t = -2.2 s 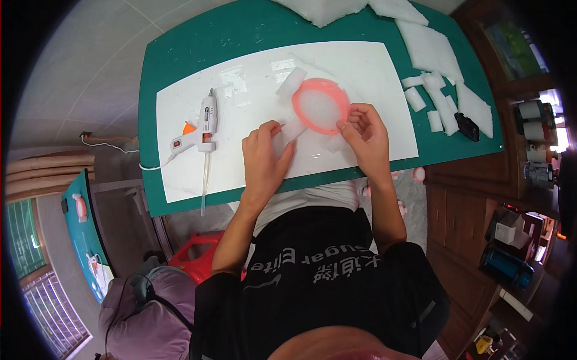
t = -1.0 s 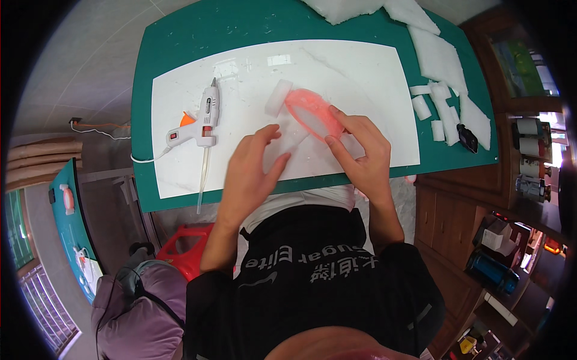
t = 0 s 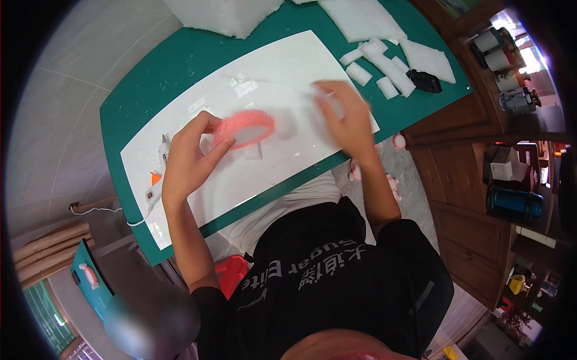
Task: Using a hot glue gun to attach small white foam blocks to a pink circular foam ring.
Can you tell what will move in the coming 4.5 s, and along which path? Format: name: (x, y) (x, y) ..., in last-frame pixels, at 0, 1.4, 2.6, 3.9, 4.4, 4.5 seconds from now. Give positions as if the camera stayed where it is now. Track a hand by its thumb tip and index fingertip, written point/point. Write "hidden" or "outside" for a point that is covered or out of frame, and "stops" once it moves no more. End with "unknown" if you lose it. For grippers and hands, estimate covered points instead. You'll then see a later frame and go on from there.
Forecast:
small white foam block: (359, 74) (253, 113) (258, 113) (258, 114) (244, 99) (240, 97)
left hand: (231, 140)/(220, 128) (253, 135)/(237, 124) (240, 164)/(236, 130) (234, 161)/(236, 125) (228, 167)/(223, 128) (224, 167)/(220, 128)
right hand: (319, 101)/(316, 88) (263, 123)/(249, 104) (266, 127)/(257, 105) (265, 128)/(255, 106) (293, 110)/(298, 66) (309, 102)/(318, 62)

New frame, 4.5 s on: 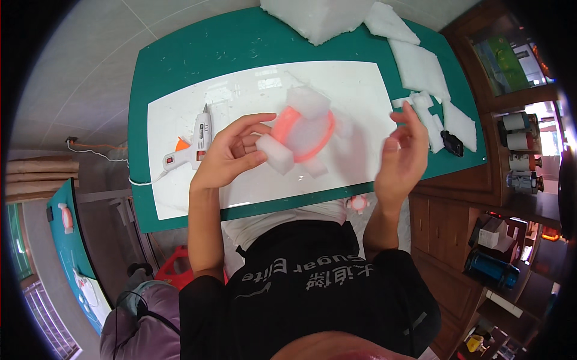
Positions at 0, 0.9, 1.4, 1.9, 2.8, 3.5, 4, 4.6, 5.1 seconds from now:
pink foam ring: (303, 131) (295, 136) (281, 152) (290, 150) (317, 209) (429, 209) (385, 217) hidden hidden
small white foam block: (308, 102) (275, 98) (297, 111) (286, 107) (287, 174) (413, 216) hidden hidden hidden
left hand: (267, 161)/(275, 121) (233, 156)/(255, 124) (251, 171)/(268, 140) (273, 177)/(285, 146) (272, 212)/(275, 196) (265, 202)/(271, 195) (265, 190)/(267, 189) (146, 237)/(148, 233) (75, 218)/(64, 231)
right hand: (373, 134)/(393, 104) (341, 149)/(342, 110) (323, 136)/(316, 105) (343, 125)/(309, 117) (355, 206)/(340, 143) (441, 216)/(445, 187) (397, 212)/(393, 209) (358, 156)/(355, 154) (394, 157)/(389, 153)

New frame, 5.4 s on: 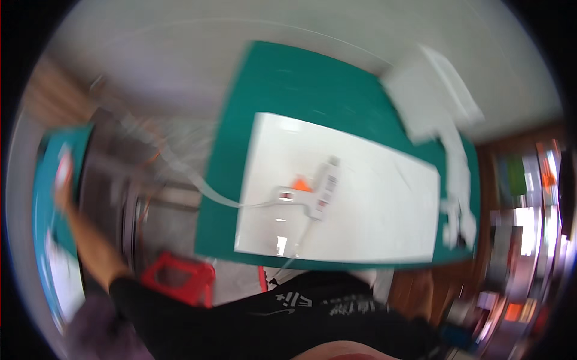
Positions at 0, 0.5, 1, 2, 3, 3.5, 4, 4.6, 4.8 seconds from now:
pink foam ring: (64, 171) (64, 157) (97, 101) (394, 199) (402, 188) (400, 195) stops
white hot glue gun: (323, 193) (323, 193) (323, 193) (323, 193) (323, 195) (362, 217) (360, 218) (348, 208) (333, 202)
left hand: (55, 172)/(58, 163) (72, 128)/(87, 116) (113, 108)/(106, 85) (375, 212)/(400, 203) (320, 203)/(332, 185) (361, 221)/(369, 210) (356, 217)/(361, 213) (346, 209)/(356, 200) (331, 204)/(339, 195)
right hand: (409, 259)/(408, 255) (409, 299)/(408, 297) (462, 267)/(463, 263) (401, 208)/(391, 194) (403, 198)/(407, 184) (400, 203)/(403, 190) stops

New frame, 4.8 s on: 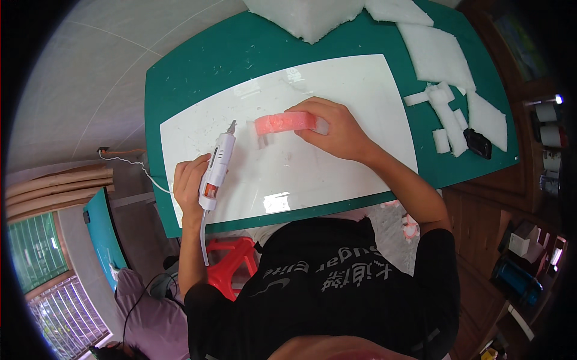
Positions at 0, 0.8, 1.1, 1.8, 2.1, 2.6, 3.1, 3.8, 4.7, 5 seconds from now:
pink foam ring: (285, 123) (285, 125) (280, 133) (281, 147) (285, 146) (284, 150) (281, 155) (283, 152) (283, 136) (303, 138)
small white foam block: (441, 141) (441, 141) (441, 141) (441, 141) (441, 140) (433, 140) (288, 163) (280, 159) (249, 143) (255, 150)
left hand: (218, 169)/(208, 162) (203, 191)/(198, 170) (239, 168)/(230, 137) (267, 161)/(261, 142) (270, 159)/(264, 139) (275, 163)/(269, 145) (283, 164)/(274, 149) (282, 167)/(275, 148) (267, 158)/(261, 136) (284, 166)/(277, 133)
right hand: (302, 131)/(293, 115) (302, 133)/(293, 117) (299, 138)/(287, 123) (451, 136)/(457, 126) (439, 142)/(446, 134) (432, 143)/(442, 130) (305, 171)/(301, 143) (297, 169)/(292, 145) (352, 158)/(367, 121) (323, 161)/(318, 131)

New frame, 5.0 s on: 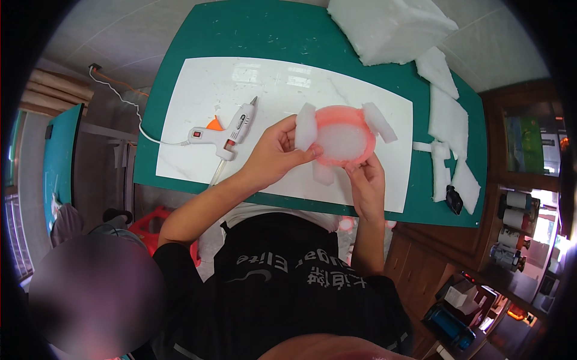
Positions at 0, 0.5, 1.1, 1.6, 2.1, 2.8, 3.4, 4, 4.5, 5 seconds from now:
pink foam ring: (341, 137) (357, 143) (343, 148) (342, 148) (338, 150) (336, 151) (340, 150) (336, 152) (330, 154) (334, 147)
white hot glue gun: (237, 129) (238, 127) (232, 128) (248, 161) (283, 171) (278, 173) (243, 149) (224, 109) stops
small white foam block: (306, 126) (331, 119) (313, 135) (313, 134) (315, 137) (313, 138) (318, 136) (320, 140) hidden hidden
left hand: (318, 153)/(320, 122) (226, 138)/(243, 112) (203, 146)/(221, 125) (229, 152)/(239, 133) (263, 161)/(274, 149) (255, 167)/(262, 155) (225, 143)/(233, 129) (188, 130)/(200, 111) (300, 162)/(319, 136) (315, 156)/(320, 136)
right hand: (348, 164)/(349, 137) (370, 156)/(377, 138) (350, 162)/(355, 143) (345, 165)/(350, 144) (338, 165)/(342, 142) (336, 167)/(341, 144) (341, 168)/(346, 145) (336, 168)/(341, 146) (332, 172)/(335, 144) (437, 155)/(443, 139)

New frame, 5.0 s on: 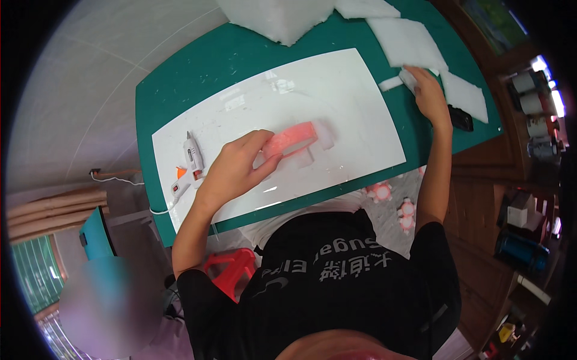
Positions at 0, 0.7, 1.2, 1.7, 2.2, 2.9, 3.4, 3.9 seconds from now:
small white foam block: (409, 79) (323, 139) (312, 143) (308, 144) (306, 148) (300, 147) (300, 149) (314, 153)
left hand: (277, 159)/(271, 140) (286, 159)/(279, 141) (291, 155)/(277, 148) (291, 153)/(278, 143) (293, 152)/(291, 137) (287, 153)/(290, 132) (288, 156)/(294, 135) (289, 168)/(299, 132)
right hand: (411, 81)/(406, 62) (328, 157)/(319, 125) (313, 156)/(305, 132) (309, 158)/(299, 133) (307, 160)/(299, 138) (301, 163)/(292, 135) (340, 97)/(316, 94) (315, 103)/(295, 118)

